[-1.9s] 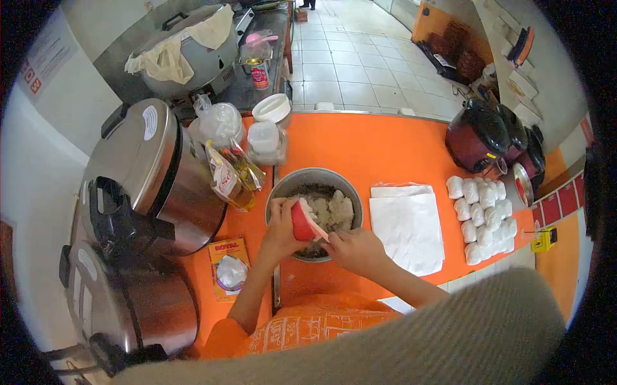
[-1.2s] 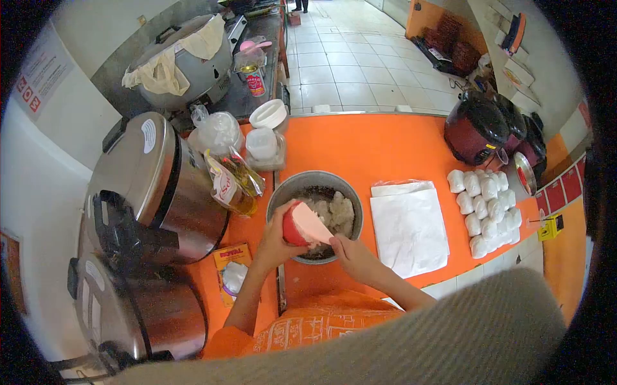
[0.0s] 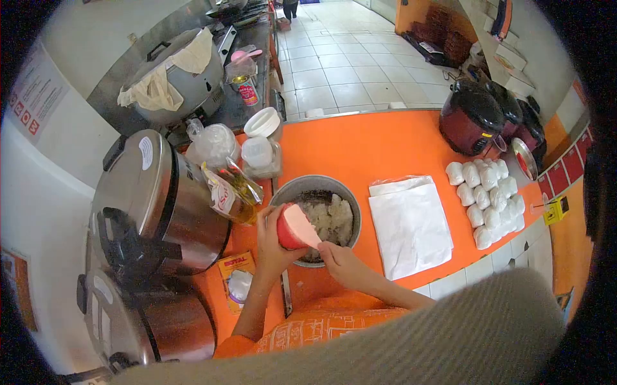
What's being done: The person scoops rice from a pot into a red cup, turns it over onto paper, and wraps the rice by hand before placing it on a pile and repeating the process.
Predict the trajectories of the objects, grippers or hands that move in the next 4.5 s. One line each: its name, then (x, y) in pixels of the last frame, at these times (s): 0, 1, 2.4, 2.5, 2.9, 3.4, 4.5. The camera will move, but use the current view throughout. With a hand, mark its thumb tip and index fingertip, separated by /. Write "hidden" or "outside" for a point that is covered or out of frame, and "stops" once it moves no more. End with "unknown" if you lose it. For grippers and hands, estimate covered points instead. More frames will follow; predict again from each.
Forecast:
red plastic cup: (290, 229) (270, 216) (425, 224) (426, 225) (461, 209) (465, 198) (465, 198)
pink rice paddle: (305, 230) (312, 233) (301, 244) stops
left hand: (306, 244)/(283, 205) (290, 225)/(251, 205) (408, 280)/(407, 273) (406, 276)/(406, 270) (402, 276)/(403, 271) (411, 265)/(413, 256) (425, 240)/(413, 225)
right hand: (320, 246)/(321, 253) (334, 245)/(335, 248) (419, 239)/(426, 207) (418, 240)/(424, 206) (456, 220)/(465, 203) (447, 254)/(445, 245) (451, 245)/(447, 236)

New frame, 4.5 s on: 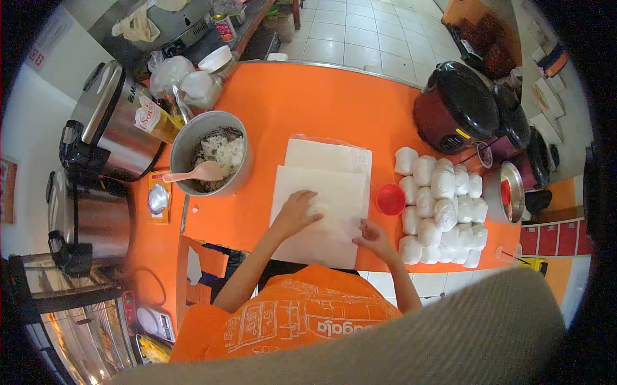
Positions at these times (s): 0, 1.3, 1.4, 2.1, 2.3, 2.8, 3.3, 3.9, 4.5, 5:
red plastic cup: (390, 199) (390, 199) (390, 199) (390, 199) (390, 199) (390, 199) (390, 199) (390, 199) (212, 167) (143, 140)
pink rice paddle: (199, 173) (199, 173) (199, 173) (199, 173) (199, 173) (199, 173) (199, 173) (199, 173) (199, 173) (219, 176)
white paper wrapper for a rice portion: (320, 212) (320, 215) (318, 212) (324, 216) (333, 221) (364, 225) (471, 198) (476, 185) hidden hidden
white paper wrapper for a rice portion: hidden (315, 242) (315, 242) (315, 242) (315, 242) (315, 242) (324, 214) (327, 193) (315, 193) (315, 193)
left hand: (321, 217)/(315, 194) (295, 227)/(302, 219) (300, 220)/(304, 208) (307, 219)/(306, 214) (318, 223)/(314, 217) (343, 230)/(355, 216) (331, 246)/(335, 224) (318, 225)/(324, 204) (178, 188)/(189, 162) (147, 149)/(143, 131)
right hand: (354, 237)/(358, 225) (345, 224)/(344, 217) (342, 217)/(342, 212) (329, 224)/(338, 216) (334, 226)/(335, 217) (388, 218)/(356, 207) (478, 200)/(473, 193) (470, 185)/(480, 186) (242, 191)/(239, 177) (196, 187)/(206, 182)

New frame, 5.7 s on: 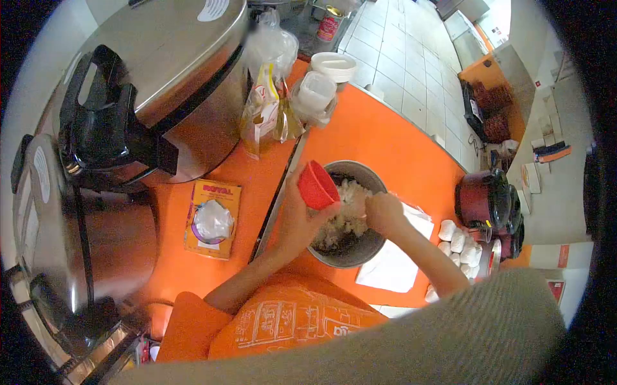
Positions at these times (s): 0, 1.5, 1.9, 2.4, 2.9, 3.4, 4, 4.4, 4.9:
red plastic cup: (317, 186) (301, 177) (351, 208) (320, 190) (306, 183) (350, 211) (359, 211) (326, 199) (301, 182)
pink rice paddle: (357, 206) (327, 209) (358, 211) (357, 222) (315, 198) (348, 207) (362, 204) (358, 203) (313, 192)
left hand: (340, 207)/(302, 167) (308, 196)/(278, 159) (347, 230)/(364, 197) (326, 215)/(319, 170) (320, 212)/(285, 160) (345, 231)/(352, 185) (362, 244)/(353, 181) (332, 226)/(322, 174) (313, 208)/(288, 159)
right hand: (370, 214)/(373, 215) (341, 222)/(340, 220) (373, 239)/(376, 240) (372, 236)/(377, 239) (327, 213)/(334, 213) (371, 241)/(374, 244) (389, 238)/(376, 247) (379, 224)/(382, 225) (341, 209)/(340, 210)

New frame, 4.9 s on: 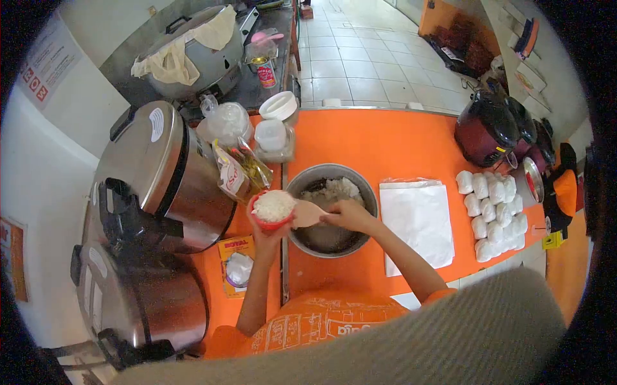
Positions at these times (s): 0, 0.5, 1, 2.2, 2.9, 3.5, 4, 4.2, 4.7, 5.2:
red plastic cup: (272, 210) (315, 212) (310, 213) (355, 261) (453, 214) (478, 219) stops
pink rice paddle: (311, 215) (328, 210) (349, 197) (316, 223) stops
white paper wrapper for a rice portion: (417, 226) (417, 226) (417, 226) (417, 226) (417, 226) (417, 226) (420, 229) (425, 241) stops
left hand: (289, 225)/(259, 198) (331, 228)/(301, 188) (323, 239)/(295, 189) (335, 293)/(322, 193) (406, 278)/(408, 270) (395, 270)/(397, 266) (399, 270)/(403, 260) (404, 276)/(404, 269) (405, 249)/(395, 235) (430, 249)/(419, 228)
right hand: (324, 217)/(329, 218) (355, 242)/(354, 235) (370, 212)/(363, 229) (373, 225)/(334, 236) (441, 222)/(463, 199) (443, 256)/(448, 243) (446, 261)/(446, 254) (452, 265)/(452, 262) (448, 247)/(449, 249) (445, 232)/(446, 220)

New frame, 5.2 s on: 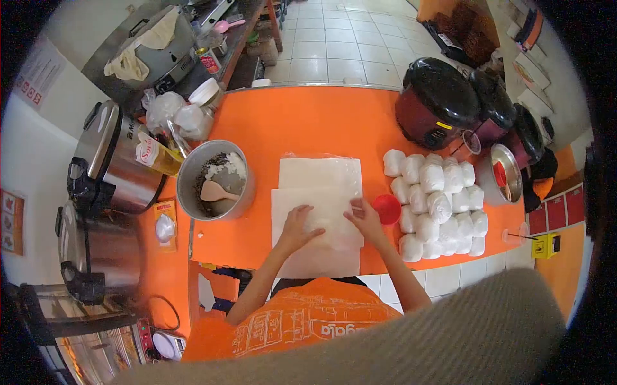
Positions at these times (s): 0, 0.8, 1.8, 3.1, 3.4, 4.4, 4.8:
white paper wrapper for a rice portion: (321, 221) (318, 217) (322, 232) (365, 226) (403, 221) (441, 206) (435, 204)
left hand: (322, 232)/(311, 207) (317, 233)/(306, 207) (304, 244)/(304, 233) (347, 233)/(360, 215) (361, 256)/(365, 219) (339, 261)/(345, 248) (340, 261)/(346, 249)
right hand: (344, 216)/(352, 203) (340, 195)/(339, 185) (347, 232)/(347, 225) (382, 217)/(358, 209) (426, 219)/(415, 201) (447, 207)/(458, 201) (427, 211)/(446, 201)

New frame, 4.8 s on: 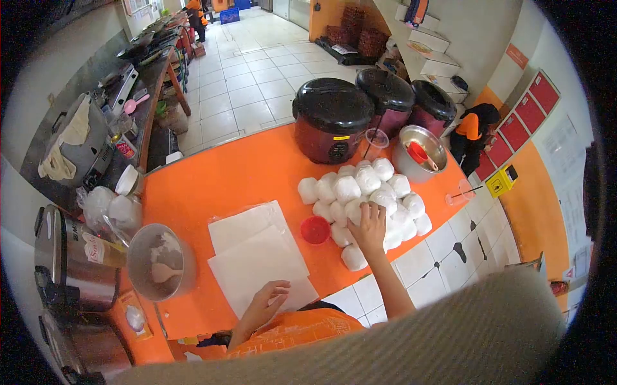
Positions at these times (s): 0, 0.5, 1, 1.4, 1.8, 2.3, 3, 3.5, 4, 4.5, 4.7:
red plastic cup: (315, 230) (315, 230) (315, 230) (315, 230) (310, 229) (191, 236) (117, 255) (116, 252) (113, 254) stops
pink rice paddle: (165, 272) (165, 272) (165, 272) (165, 272) (165, 272) (165, 272) (165, 271) (160, 256) (157, 265) (156, 275) (156, 270)
left hand: (286, 296)/(287, 284) (285, 296)/(287, 286) (270, 246)/(283, 247) (312, 286)/(329, 285) (227, 282)/(240, 274) (123, 274)/(132, 263) (119, 261)/(110, 248) (124, 256)/(107, 246) (119, 258)/(107, 252) (120, 261)/(110, 257) (117, 262)/(108, 259)
right hand: (351, 221)/(363, 205) (383, 196)/(391, 191) (379, 196)/(392, 186) (347, 211)/(354, 199) (311, 242)/(317, 233) (196, 261)/(191, 251) (175, 267)/(178, 265) (163, 250)/(163, 243) (153, 267)/(155, 264) (163, 278)/(169, 276) (159, 273)/(169, 269)

